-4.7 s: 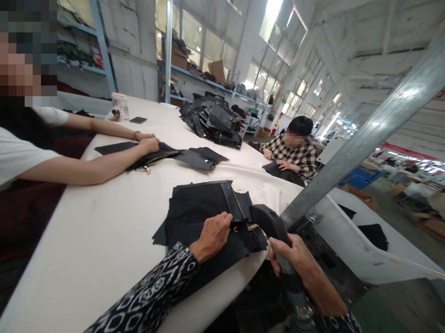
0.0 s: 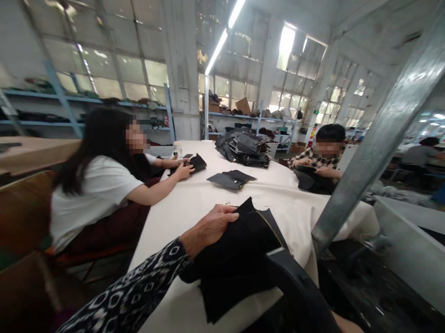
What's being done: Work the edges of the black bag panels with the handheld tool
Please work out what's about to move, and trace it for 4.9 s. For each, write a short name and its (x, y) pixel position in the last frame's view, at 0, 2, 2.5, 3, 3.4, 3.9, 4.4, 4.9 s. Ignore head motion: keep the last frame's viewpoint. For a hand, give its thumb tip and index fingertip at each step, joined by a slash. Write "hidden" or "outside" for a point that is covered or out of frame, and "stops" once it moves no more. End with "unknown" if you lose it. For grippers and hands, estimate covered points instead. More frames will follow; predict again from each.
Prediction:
black bag panel with gold zipper: (236, 242) hidden hidden outside outside outside outside outside

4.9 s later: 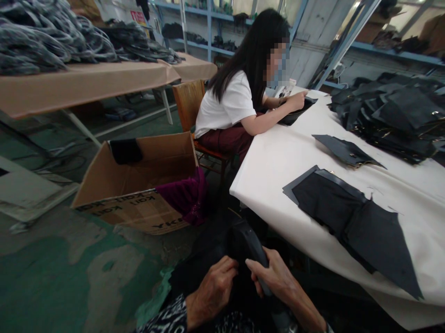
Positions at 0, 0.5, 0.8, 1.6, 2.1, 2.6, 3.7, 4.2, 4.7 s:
black handheld trimming tool with hose: (252, 252) (266, 248) (286, 262) (274, 281) (273, 282) (279, 287) hidden hidden (246, 247)
black bag panel with gold zipper: (212, 252) (226, 258) (220, 248) (212, 256) (212, 257) (212, 260) (210, 252) (214, 258) (192, 276)
left hand: (231, 273)/(241, 278) (221, 249)/(214, 232) (222, 254)/(230, 243) (241, 291)/(249, 277) (245, 301)/(253, 291) (247, 298)/(253, 291) (233, 277)/(237, 277) (203, 224)/(208, 225) (210, 230)/(224, 220)
right hand: (247, 259)/(253, 265) (258, 258)/(263, 270) (276, 275)/(282, 293) (274, 305)/(275, 296) (269, 296)/(275, 304) (274, 303)/(278, 308) unknown

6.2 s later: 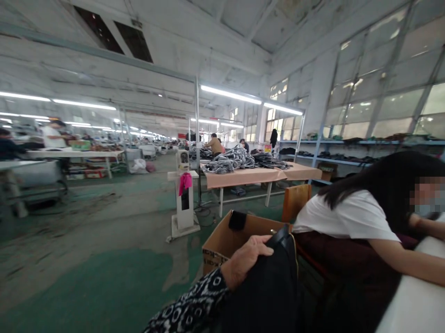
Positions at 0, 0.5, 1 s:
black bag panel with gold zipper: (268, 291) outside outside

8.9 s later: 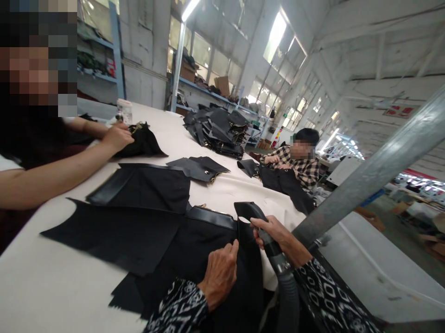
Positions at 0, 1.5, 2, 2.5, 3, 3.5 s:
black handheld trimming tool with hose: (259, 225) (340, 304) outside outside (280, 318) (279, 330)
black bag panel with gold zipper: (202, 259) (218, 223) (237, 214) (211, 256) (209, 251) (209, 249)
left hand: (230, 260)/(238, 241) (233, 179)/(238, 177) (274, 238)/(275, 232) (223, 303)/(230, 295) (216, 297)/(228, 294) (217, 294)/(228, 293)
right hand: (252, 219)/(252, 227) (342, 323)/outside outside outside outside outside

